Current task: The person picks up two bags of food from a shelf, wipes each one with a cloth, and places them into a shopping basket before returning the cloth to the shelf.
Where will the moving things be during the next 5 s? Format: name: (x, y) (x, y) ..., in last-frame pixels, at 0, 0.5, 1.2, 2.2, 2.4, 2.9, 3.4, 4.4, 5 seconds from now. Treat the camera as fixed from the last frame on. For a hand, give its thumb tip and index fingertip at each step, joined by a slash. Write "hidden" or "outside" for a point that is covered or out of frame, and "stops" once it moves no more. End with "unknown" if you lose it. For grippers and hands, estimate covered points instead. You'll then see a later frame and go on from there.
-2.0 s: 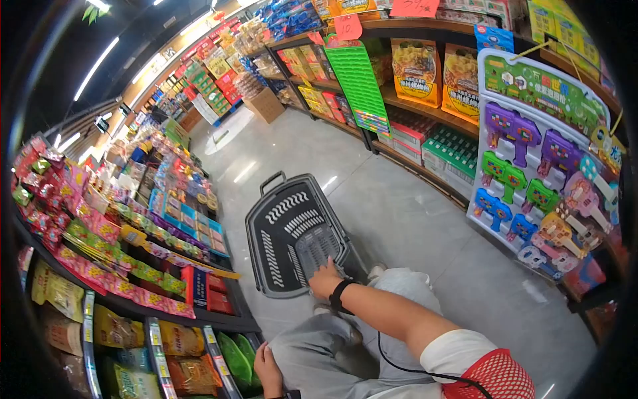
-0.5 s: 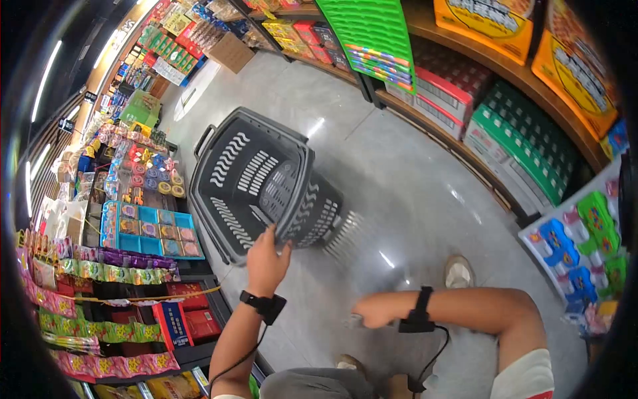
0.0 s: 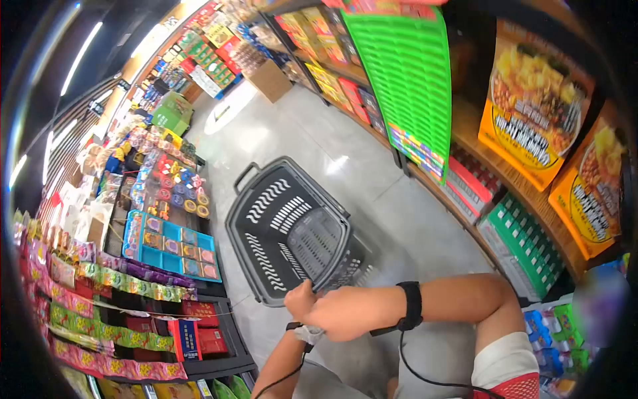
dark gray shopping basket: (291, 231) (277, 276) (275, 267) (281, 141) (280, 137) (274, 166) (271, 150) (277, 130) (276, 132)
small gray cloth: (309, 333) (354, 352) (349, 387) (305, 151) (317, 140) (324, 196) (321, 218) (275, 127) (292, 125)
left hand: (320, 290)/(311, 290) (327, 338)/(314, 317) (312, 322)/(290, 301) (303, 185)/(299, 178) (318, 199)/(307, 177) (309, 258)/(305, 244) (306, 193)/(295, 181) (300, 144)/(295, 136) (298, 163)/(292, 152)
right hand: (336, 325)/(318, 324) (355, 358)/(346, 348) (353, 398)/(342, 386) (314, 148)/(311, 145) (324, 142)/(323, 139) (332, 199)/(329, 193) (329, 221)/(323, 217) (283, 127)/(276, 122) (297, 128)/(295, 122)

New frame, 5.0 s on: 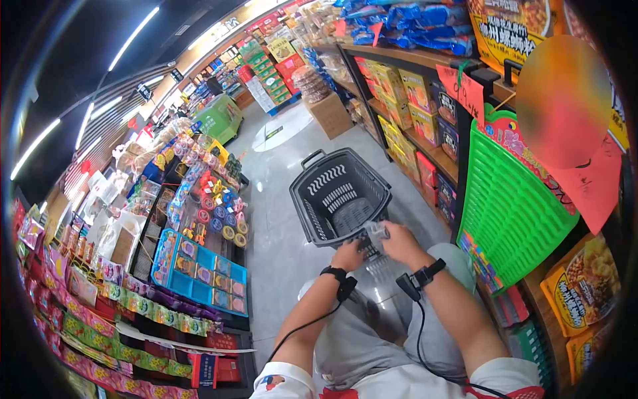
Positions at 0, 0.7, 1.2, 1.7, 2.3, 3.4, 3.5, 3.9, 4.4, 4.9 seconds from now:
small gray cloth: (376, 232) (383, 225) (368, 248) (342, 220) (354, 199) (364, 285) (356, 272) (325, 243) (410, 296) (413, 294)
left hand: (365, 254)/(360, 237) (383, 247)/(381, 236) (343, 290)/(343, 275) (330, 269)/(337, 265) (311, 301)/(332, 294) (327, 360)/(339, 351) (327, 360)/(338, 352) (327, 361)/(337, 353) (325, 353)/(336, 344) (327, 351)/(341, 344)
right hand: (381, 239)/(379, 229) (388, 224)/(388, 216) (377, 251)/(373, 245) (350, 224)/(342, 216) (363, 204)/(354, 192) (369, 279)/(362, 283) (361, 268)/(353, 270) (331, 246)/(321, 239) (418, 301)/(409, 285) (420, 298)/(413, 284)

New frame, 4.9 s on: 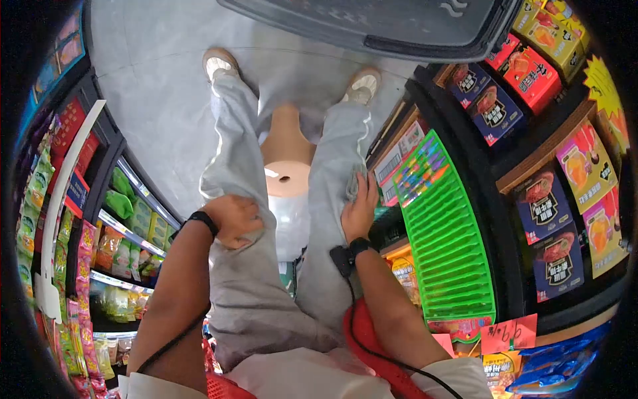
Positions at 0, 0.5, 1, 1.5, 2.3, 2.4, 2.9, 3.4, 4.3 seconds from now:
dark gray shopping basket: (374, 20) (374, 20) outside outside (226, 99) (234, 103) (167, 152) (145, 224) (150, 237)
small gray cloth: (353, 187) (391, 159) (244, 43) (215, 11) (228, 177) (221, 181) (196, 196) (170, 243) (196, 266)
left hand: (242, 242)/(253, 224) (245, 239)/(248, 218) (224, 243)/(227, 223) (197, 241)/(195, 224) (237, 242)/(235, 238) (246, 250)/(246, 247) (199, 251)/(200, 248) (197, 246)/(199, 245) (188, 234)/(185, 231)
right hand: (356, 203)/(362, 174) (392, 158)/(388, 133) outside/(235, 3) (203, 32)/(229, 2) (237, 183)/(220, 156) (248, 179)/(233, 155) (199, 194)/(185, 178) (167, 236)/(161, 228) (191, 260)/(190, 254)

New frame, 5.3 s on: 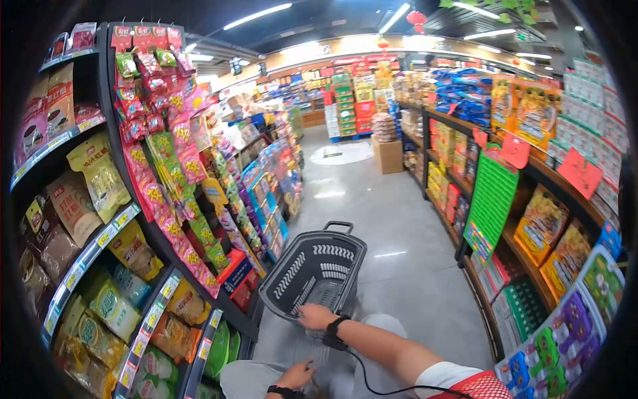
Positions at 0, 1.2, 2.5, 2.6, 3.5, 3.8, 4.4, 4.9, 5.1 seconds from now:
dark gray shopping basket: (315, 276) (274, 304) (279, 309) stops
small gray cloth: (300, 315) (272, 340) (271, 353) (272, 353) (288, 359) (278, 369) (286, 378) stops
green plum jelly bag: (218, 349) (220, 349) (241, 359) (241, 359) (248, 363) (253, 364) (253, 365) (238, 370) (238, 379)
left hand: (316, 369)/(312, 363) (215, 370)/(208, 379) (222, 370)/(216, 373) (218, 363)/(210, 366) (222, 363)/(218, 366) (244, 372)/(239, 375) (254, 363)/(251, 367) (229, 363)/(235, 362) (223, 377)/(226, 374)
right hand: (300, 320)/(300, 312) (273, 344)/(271, 337) (267, 357)/(264, 352) (268, 357)/(265, 352) (289, 365)/(280, 354) (280, 374)/(272, 367) (288, 383)/(277, 375) (294, 374)/(278, 365) (289, 371)/(283, 365)

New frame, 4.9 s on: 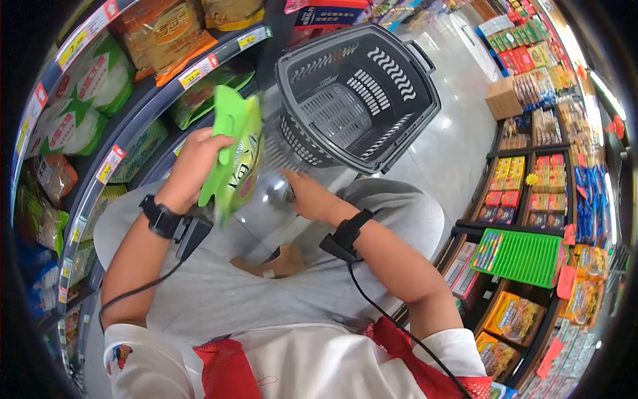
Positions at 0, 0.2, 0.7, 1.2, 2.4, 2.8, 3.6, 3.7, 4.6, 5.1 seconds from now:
small gray cloth: (286, 192) (283, 189) (201, 145) (185, 194) (202, 158) (261, 163) (256, 156) (255, 155) (196, 184) (280, 189)
green plum jelly bag: (234, 155) (222, 173) (185, 202) (203, 196) (239, 202) (233, 205) (237, 202) (237, 201) (233, 200) (218, 201)
left hand: (231, 138)/(241, 140) (197, 157)/(206, 150) (157, 219)/(159, 208) (164, 199)/(166, 193) (200, 229)/(197, 222) (202, 237)/(193, 222) (196, 234)/(189, 220) (196, 232)/(190, 220) (196, 231)/(194, 220) (197, 227)/(198, 220)
right hand: (295, 199)/(284, 170) (292, 191)/(291, 176) (200, 159)/(208, 150) (183, 205)/(187, 190) (189, 183)/(186, 162) (245, 163)/(247, 159) (245, 161)/(249, 155) (246, 162)/(254, 154) (193, 215)/(186, 192) (269, 185)/(278, 179)

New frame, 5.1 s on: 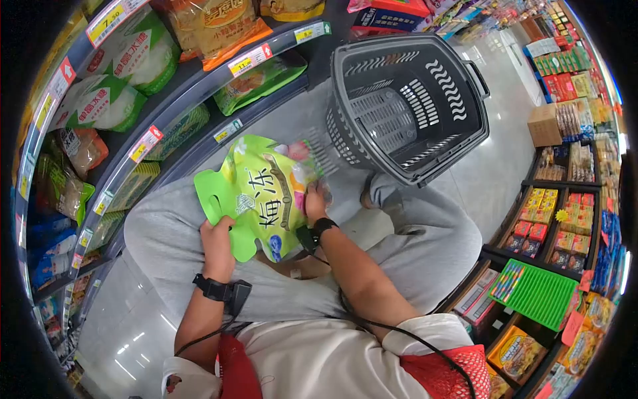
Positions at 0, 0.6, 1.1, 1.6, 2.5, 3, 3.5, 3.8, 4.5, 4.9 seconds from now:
small gray cloth: (319, 190) (321, 188) (310, 224) (249, 216) hidden hidden (324, 205) (309, 197) (350, 141) (347, 148)
green plum jelly bag: (257, 198) (256, 198) (260, 195) (260, 190) (286, 193) (282, 200) (293, 187) (292, 202) (294, 179) (277, 192)
left hand: (232, 221)/(233, 214) (226, 221)/(227, 213) (225, 219)/(227, 209) (222, 216)/(223, 207) (246, 222)/(245, 208) (254, 212)/(260, 193) (278, 171)/(282, 173) (290, 166)/(289, 160) (253, 194)/(256, 202) (247, 196)/(259, 208)
right hand: (308, 185)/(318, 179) (311, 185)/(319, 175) (306, 202)/(299, 204) (244, 206)/(250, 208) (265, 233)/(262, 227) (311, 215)/(307, 202) (322, 223)/(319, 190) (314, 217)/(305, 203) (363, 158)/(357, 135) (353, 159)/(351, 142)

